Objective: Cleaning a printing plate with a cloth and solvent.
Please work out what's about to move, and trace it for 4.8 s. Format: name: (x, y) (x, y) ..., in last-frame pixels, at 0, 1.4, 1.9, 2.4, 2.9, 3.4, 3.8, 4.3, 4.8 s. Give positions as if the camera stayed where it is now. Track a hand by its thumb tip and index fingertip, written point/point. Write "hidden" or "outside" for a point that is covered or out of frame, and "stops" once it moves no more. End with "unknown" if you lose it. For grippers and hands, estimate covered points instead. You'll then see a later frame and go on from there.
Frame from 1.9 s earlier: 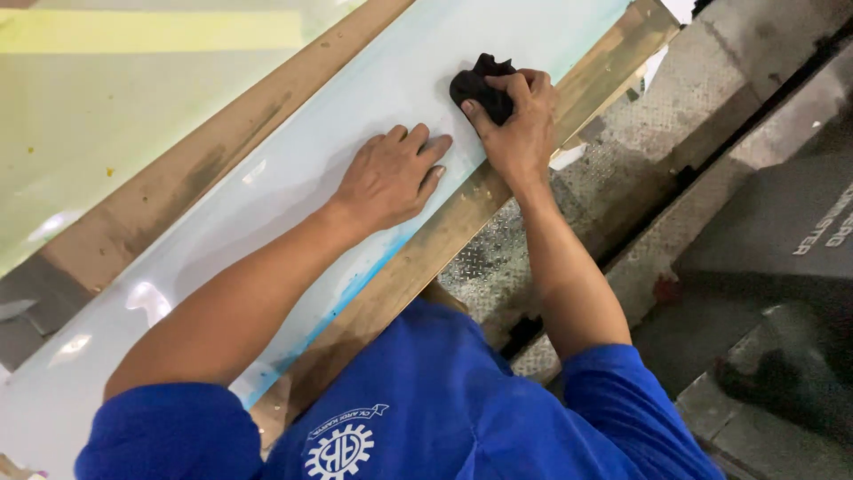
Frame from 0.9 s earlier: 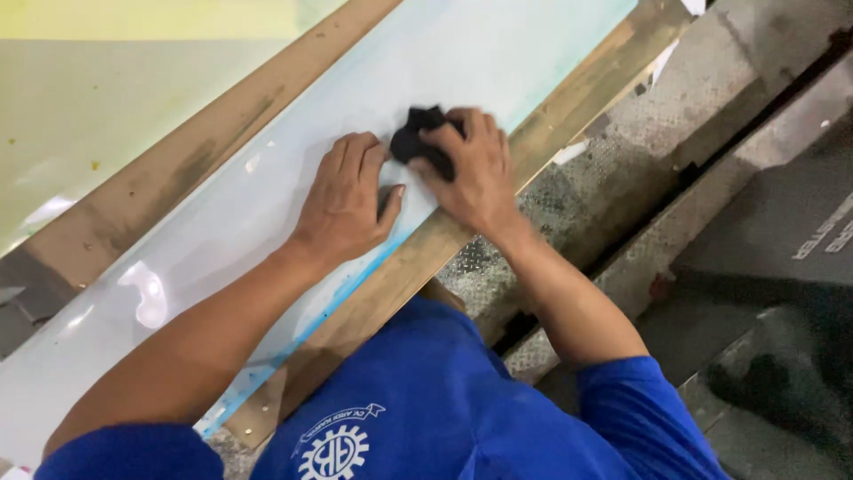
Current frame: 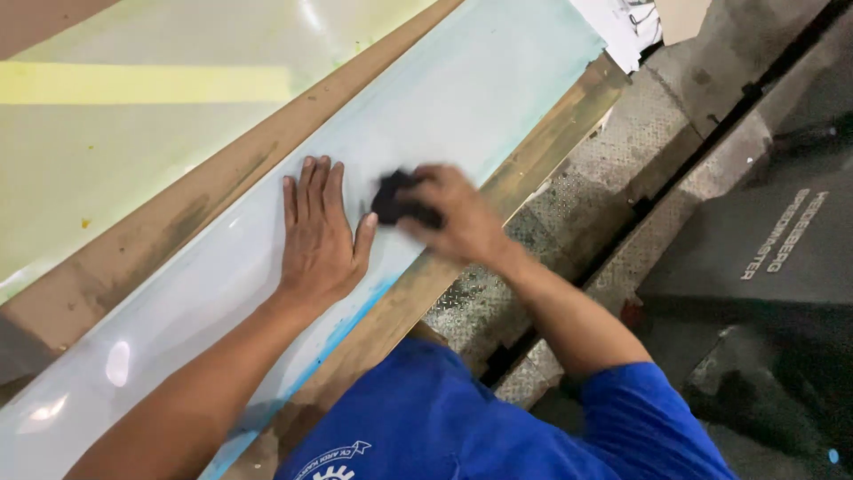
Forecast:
left hand: (373, 217)/(336, 164) (368, 237)/(340, 180) (388, 227)/(363, 189) (524, 228)/(528, 180) (750, 177)/(758, 127) (548, 196)/(521, 148) (496, 212)/(468, 168) (489, 218)/(462, 172) (488, 217)/(459, 172)
right hand: (406, 227)/(404, 193) (467, 153)/(476, 116) (460, 179)/(467, 143) (468, 189)/(466, 145) (469, 195)/(463, 158) (530, 123)/(536, 96) (581, 84)/(600, 53) (578, 95)/(575, 66) (579, 87)/(587, 59)

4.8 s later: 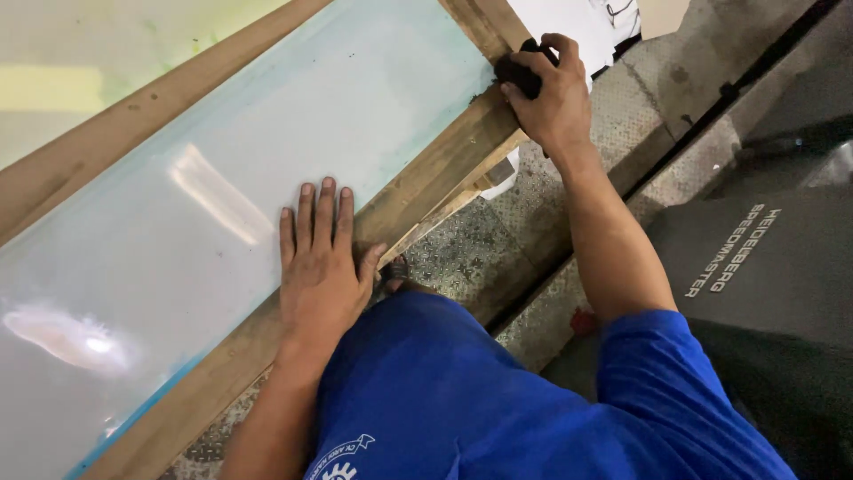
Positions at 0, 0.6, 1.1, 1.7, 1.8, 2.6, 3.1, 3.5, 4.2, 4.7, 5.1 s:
left hand: (381, 244)/(344, 189) (382, 242)/(347, 191) (378, 244)/(343, 193) (377, 243)/(342, 193) (379, 244)/(344, 194) (383, 252)/(348, 198) (379, 249)/(350, 198) (381, 246)/(354, 196) (256, 340)/(194, 307) (16, 417)/outside (52, 370)/outside
right hand: (508, 88)/(516, 56) (481, 96)/(495, 74) (482, 92)/(494, 71) (482, 91)/(496, 68) (477, 100)/(488, 75) (462, 90)/(464, 71) (352, 119)/(335, 87) (370, 66)/(365, 26) (378, 40)/(367, 11) (387, 59)/(365, 37) (199, 346)/(173, 327)

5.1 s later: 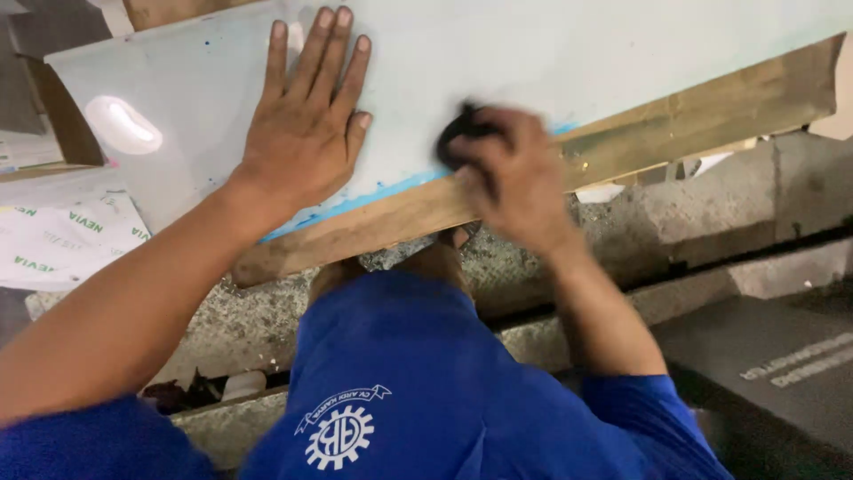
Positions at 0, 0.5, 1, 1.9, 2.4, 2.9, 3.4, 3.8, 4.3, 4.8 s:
left hand: (369, 117)/(362, 41) (347, 124)/(350, 51) (343, 134)/(340, 57) (340, 138)/(340, 62) (335, 138)/(335, 102) (336, 145)/(325, 134) (341, 139)/(332, 129) (337, 129)/(328, 125) (323, 131)/(329, 103) (366, 123)/(389, 79)
right hand: (462, 173)/(460, 143) (457, 174)/(459, 151) (475, 174)/(478, 154) (493, 107)/(486, 80) outside outside outside (460, 127)/(461, 92) (392, 181)/(387, 143) (652, 51)/(680, 26)

